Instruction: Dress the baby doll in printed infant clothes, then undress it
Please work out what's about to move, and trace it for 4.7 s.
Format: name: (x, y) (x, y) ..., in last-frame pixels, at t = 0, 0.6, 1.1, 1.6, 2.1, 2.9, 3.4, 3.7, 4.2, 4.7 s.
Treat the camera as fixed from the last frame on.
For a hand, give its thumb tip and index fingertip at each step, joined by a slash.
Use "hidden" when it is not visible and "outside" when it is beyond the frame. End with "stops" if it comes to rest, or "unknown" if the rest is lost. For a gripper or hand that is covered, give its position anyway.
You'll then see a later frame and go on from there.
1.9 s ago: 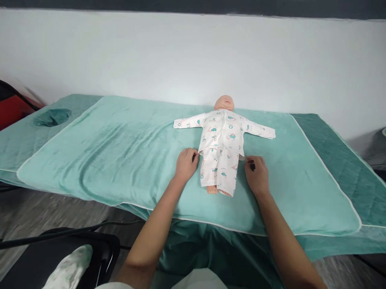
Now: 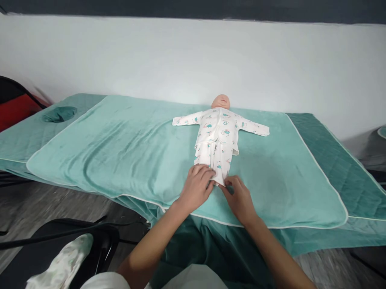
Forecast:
left hand: (212, 181)/(217, 176) (205, 184)/(212, 181) (202, 187)/(210, 186) (202, 183)/(202, 175) (204, 183)/(208, 178) (194, 134)/(195, 134) (207, 126)/(208, 126) (208, 125)/(208, 123) (208, 125)/(208, 123) (205, 125)/(205, 124)
right hand: (222, 185)/(224, 185) (226, 188)/(226, 187) (226, 189)/(227, 188) (222, 186)/(224, 179) (223, 187)/(222, 180) (242, 139)/(244, 138) unknown

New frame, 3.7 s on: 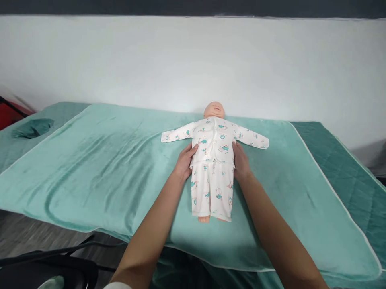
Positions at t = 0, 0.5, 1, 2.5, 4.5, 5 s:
crumpled cream printed garment: (52, 283) (52, 283) (52, 283) (52, 283) outside outside
left hand: (201, 145)/(201, 141) (200, 144)/(201, 140) (197, 144)/(198, 141) (189, 149)/(190, 147) (50, 273)/(37, 274) unknown
right hand: (232, 141)/(228, 140) (233, 143)/(229, 140) (232, 143)/(231, 142) (233, 147)/(233, 150) (259, 156)/(265, 145) (262, 171)/(265, 159)

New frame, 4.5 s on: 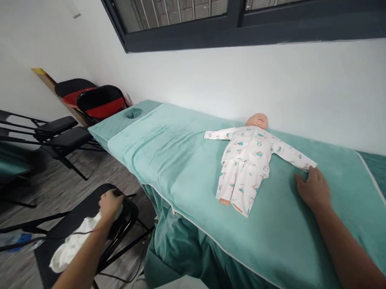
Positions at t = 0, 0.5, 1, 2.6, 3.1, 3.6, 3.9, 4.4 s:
crumpled cream printed garment: (80, 237) (123, 192) (163, 150) (348, 235) stops
right hand: (296, 175)/(307, 166) (296, 189)/(303, 178) (228, 204)/(235, 169) unknown

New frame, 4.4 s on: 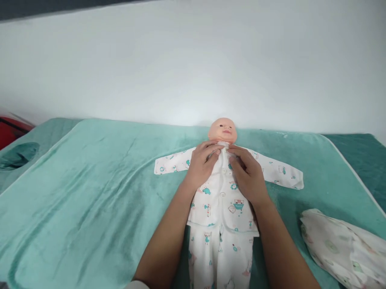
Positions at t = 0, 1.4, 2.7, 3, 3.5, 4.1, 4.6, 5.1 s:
left hand: (218, 150)/(226, 147) (223, 154)/(231, 152) (223, 154)/(227, 154) (223, 155)/(226, 158) (222, 153)/(227, 153) (222, 152)/(228, 149) (222, 153)/(229, 148) (219, 160)/(224, 155)
right hand: (232, 159)/(227, 152) (231, 160)/(226, 145) (233, 157)/(229, 156) (234, 157)/(230, 158) (233, 158)/(228, 161) (231, 158)/(224, 156) (230, 159)/(224, 150) (230, 164)/(221, 156)

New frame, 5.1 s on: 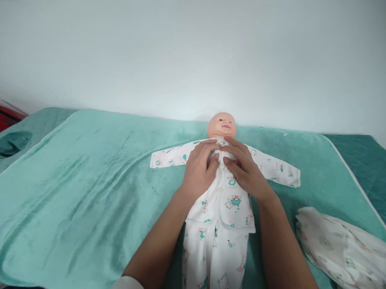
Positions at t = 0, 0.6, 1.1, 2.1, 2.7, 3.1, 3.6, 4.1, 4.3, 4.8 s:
white printed baby shirt: (221, 181) (219, 183) (218, 184) (218, 184) (217, 185) (219, 189) (216, 194) (216, 194) (216, 194) (234, 193)
left hand: (216, 155)/(221, 150) (223, 166)/(223, 168) (221, 166)/(220, 167) (221, 166)/(221, 167) (224, 168)/(218, 169) (224, 183)/(223, 180) (217, 190)/(216, 190) (217, 195)/(217, 192) (217, 193)/(215, 192) (202, 160)/(194, 166)
right hand: (227, 159)/(219, 151) (228, 160)/(226, 162) (225, 161)/(226, 162) (226, 163)/(223, 157) (223, 164)/(221, 159) (236, 159)/(238, 153) (219, 175)/(219, 178) (221, 183)/(218, 177) (221, 183)/(217, 177) (249, 165)/(250, 164)

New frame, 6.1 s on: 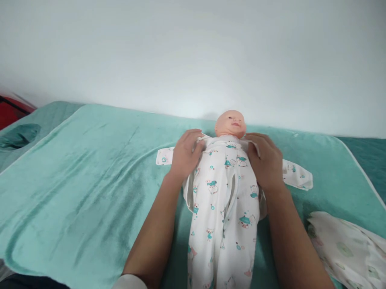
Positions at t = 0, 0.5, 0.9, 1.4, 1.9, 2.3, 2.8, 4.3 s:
baby doll: (226, 197) (226, 197) (226, 197) (221, 202) (224, 201) (230, 209) (241, 217) (234, 214)
white printed baby shirt: (261, 193) (263, 191) (265, 180) (190, 178) (189, 177) (194, 177) (201, 177) (263, 179)
left hand: (200, 141)/(205, 139) (192, 146)/(202, 140) (187, 146)/(197, 140) (188, 145)/(194, 139) (188, 144)/(191, 144) (183, 146)/(188, 142) (178, 154)/(184, 146) (253, 166)/(260, 160)
right hand: (254, 145)/(243, 138) (260, 153)/(248, 145) (272, 158)/(258, 150) (212, 151)/(207, 145) (197, 149)/(197, 150) (199, 152)/(204, 147) (209, 149)/(215, 145) (271, 159)/(265, 153)

